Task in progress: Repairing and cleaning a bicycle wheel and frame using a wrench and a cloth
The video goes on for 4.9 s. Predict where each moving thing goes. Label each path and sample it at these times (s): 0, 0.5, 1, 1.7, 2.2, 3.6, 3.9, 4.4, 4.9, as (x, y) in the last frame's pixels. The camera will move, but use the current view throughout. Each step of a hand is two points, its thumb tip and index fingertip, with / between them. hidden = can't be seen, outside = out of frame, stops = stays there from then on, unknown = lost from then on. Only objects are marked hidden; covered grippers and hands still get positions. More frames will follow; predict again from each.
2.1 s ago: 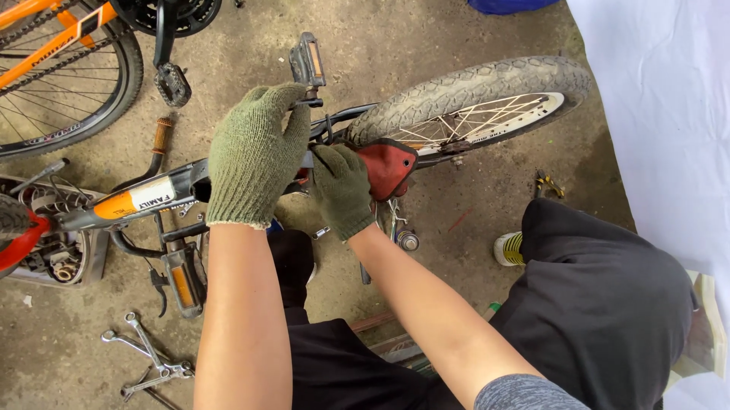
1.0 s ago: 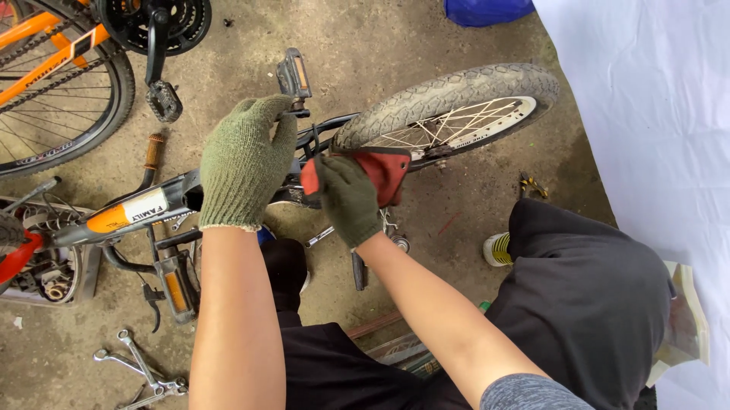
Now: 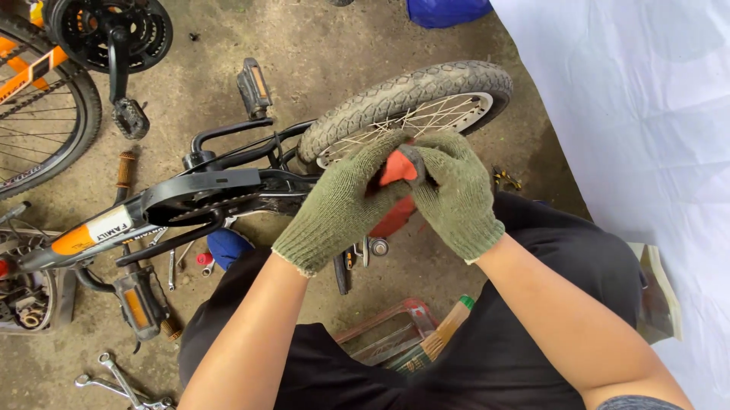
red cloth with dark trim: (396, 188) (385, 170) (363, 206) (378, 206) (347, 205) (312, 201) (302, 199) (294, 196) (345, 179)
left hand: (402, 195)/(404, 133) (380, 179)/(383, 138) (336, 197)/(356, 162) (325, 221)/(335, 210) (295, 207)/(295, 198) (267, 189)/(271, 180) (321, 190)/(292, 176) (323, 204)/(298, 180) (372, 212)/(358, 174)
right hand: (407, 172)/(404, 148) (397, 190)/(396, 112) (387, 206)/(359, 156) (423, 184)/(421, 179) (380, 175)/(411, 163) (338, 184)/(342, 190) (354, 214)/(365, 203) (429, 205)/(429, 180) (412, 203)/(413, 178)

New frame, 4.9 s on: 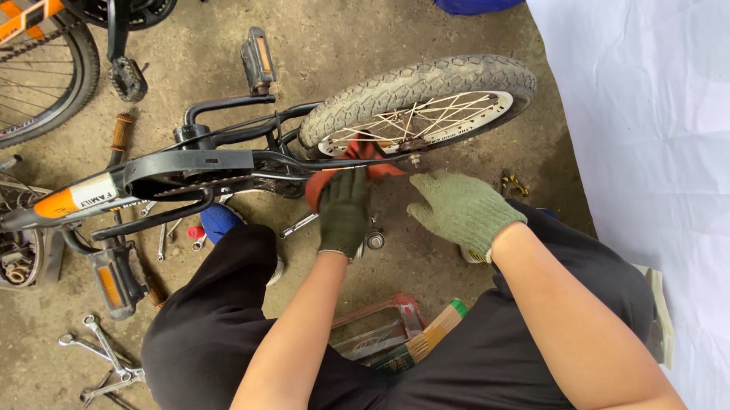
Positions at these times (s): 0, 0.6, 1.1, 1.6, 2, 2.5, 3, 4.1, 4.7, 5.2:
red cloth with dark trim: (348, 171) (298, 187) (359, 173) (293, 187) (352, 174) (301, 188) (339, 171) (345, 173) (304, 186) (364, 170)
left hand: (372, 207)/(362, 167) (333, 197)/(305, 170) (378, 199)/(381, 169) (321, 207)/(294, 173) (382, 201)/(380, 164) (313, 208)/(296, 171) (355, 206)/(351, 169) (350, 211)/(343, 177) (341, 208)/(324, 175) (381, 171)/(383, 162)
right hand: (415, 205)/(418, 179) (415, 200)/(422, 170) (420, 197)/(427, 160) (416, 194)/(423, 170) (416, 194)/(423, 169) (411, 182)/(417, 161) (392, 141)/(400, 97) (453, 103)/(467, 64) (458, 104)/(469, 66) (479, 105)/(495, 70)

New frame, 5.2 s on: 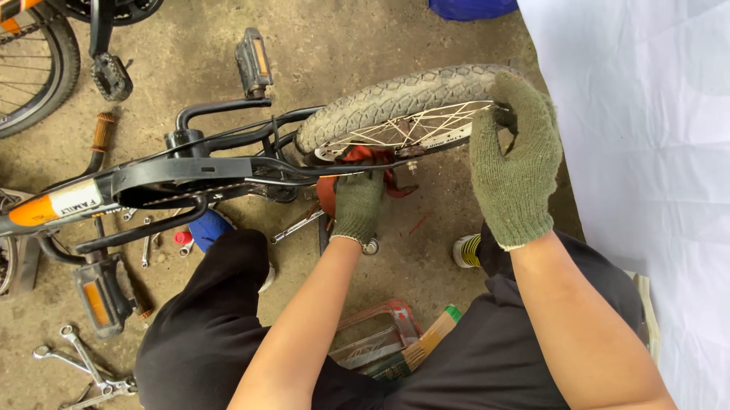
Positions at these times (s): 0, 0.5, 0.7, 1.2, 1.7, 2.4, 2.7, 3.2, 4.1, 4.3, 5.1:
red cloth with dark trim: (359, 173) (342, 178) (332, 182) (347, 185) (343, 187) (307, 189) (303, 188) (341, 196) (340, 177) (349, 192) (349, 193)
left hand: (377, 175)/(378, 166) (346, 174)/(347, 170) (331, 184)/(334, 167) (368, 163)/(368, 155) (346, 165)/(356, 157) (319, 171)/(324, 169) (315, 170)/(317, 173) (302, 170)/(304, 178) (327, 170)/(315, 164) (324, 197)/(287, 143) (308, 191)/(306, 174)
right hand: (483, 113)/(500, 79) (479, 107)/(496, 75) (482, 110)/(496, 80) (466, 111)/(480, 83) (456, 109)/(482, 74) (477, 113)/(479, 88) (466, 122)/(479, 94) (435, 128)/(440, 99) (368, 199)/(354, 163) (394, 188)/(371, 167) (399, 184)/(407, 177)

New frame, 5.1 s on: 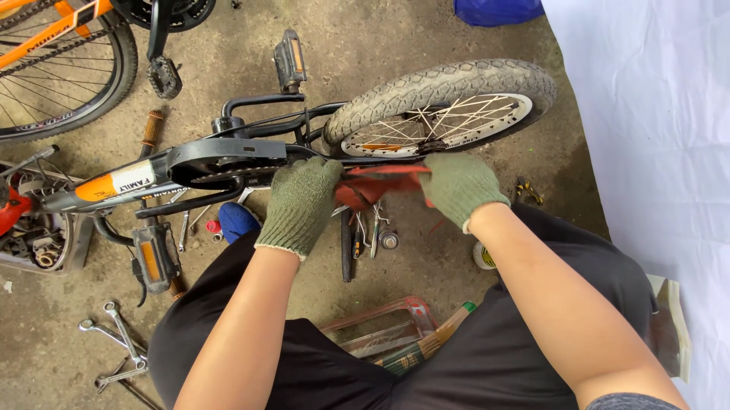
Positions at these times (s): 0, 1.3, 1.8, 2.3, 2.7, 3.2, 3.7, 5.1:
red cloth with dark trim: (374, 184) (366, 167) (369, 165) (410, 164) (365, 165) (412, 166) (360, 164) (426, 159)
left hand: (335, 181)/(334, 165) (360, 215)/(376, 197) (401, 225)/(405, 209) (399, 224)/(401, 208) (398, 220)/(407, 210) (393, 218)/(403, 208) (393, 215)/(408, 198) (387, 216)/(400, 198)
right hand: (423, 178)/(429, 173) (382, 179)/(389, 153) (310, 158)/(317, 144) (407, 160)/(408, 143) (405, 168)/(407, 149) (415, 171)/(418, 149) (339, 168)/(339, 149) (425, 173)/(428, 149)

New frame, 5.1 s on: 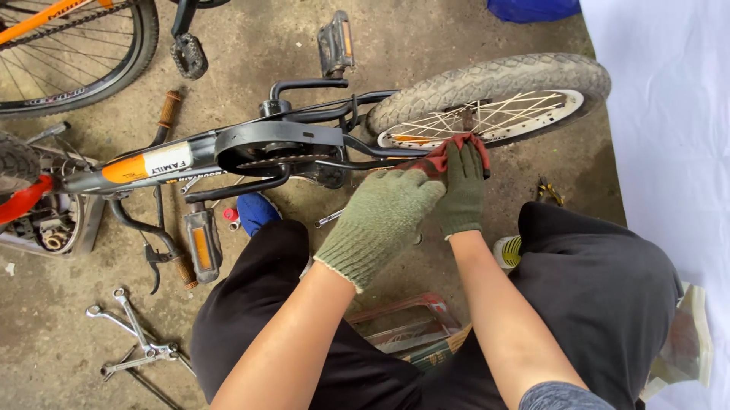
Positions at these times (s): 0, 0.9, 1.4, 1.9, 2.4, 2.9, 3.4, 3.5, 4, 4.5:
red cloth with dark trim: (447, 157) (429, 172) (424, 168) (425, 165) (422, 164) (426, 166) (424, 161) (419, 169) (419, 164) (414, 168)
left hand: (417, 215)/(432, 197) (387, 177)/(403, 146) (374, 166)/(399, 130) (367, 161)/(375, 133) (368, 157)/(370, 133) (371, 155)/(374, 129) (363, 156)/(380, 127) (362, 155)/(380, 126) (365, 159)/(377, 132) (364, 154)/(380, 126)
right hand: (446, 171)/(450, 147) (422, 160)/(431, 141) (386, 159)/(387, 158) (358, 153)/(372, 138) (391, 163)/(397, 143) (396, 159)/(402, 145) (388, 162)/(395, 144) (414, 163)/(420, 145) (363, 157)/(369, 146) (411, 164)/(416, 146)

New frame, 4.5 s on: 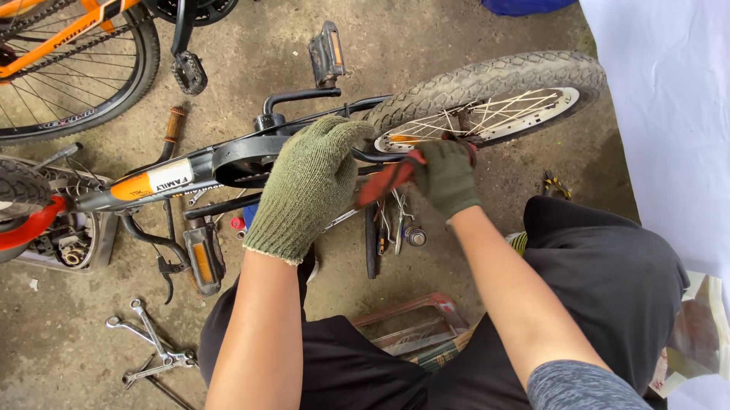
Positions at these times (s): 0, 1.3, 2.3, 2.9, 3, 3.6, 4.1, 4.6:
red cloth with dark trim: (411, 167) (438, 164) (387, 134) (393, 152) (394, 150) (434, 159) stops
left hand: (356, 157)/(370, 129) (354, 153)/(368, 129) (312, 145)/(333, 107) (324, 144)/(344, 117) (323, 143)/(345, 117) (320, 144)/(346, 115) (325, 141)/(348, 119) (328, 141)/(349, 121)
right hand: (408, 164)/(412, 146) (434, 163)/(443, 133) (335, 128)/(324, 94) (344, 161)/(334, 137) (359, 169)/(343, 151) (418, 166)/(416, 146) (385, 167)/(384, 145) (390, 164)/(389, 145)

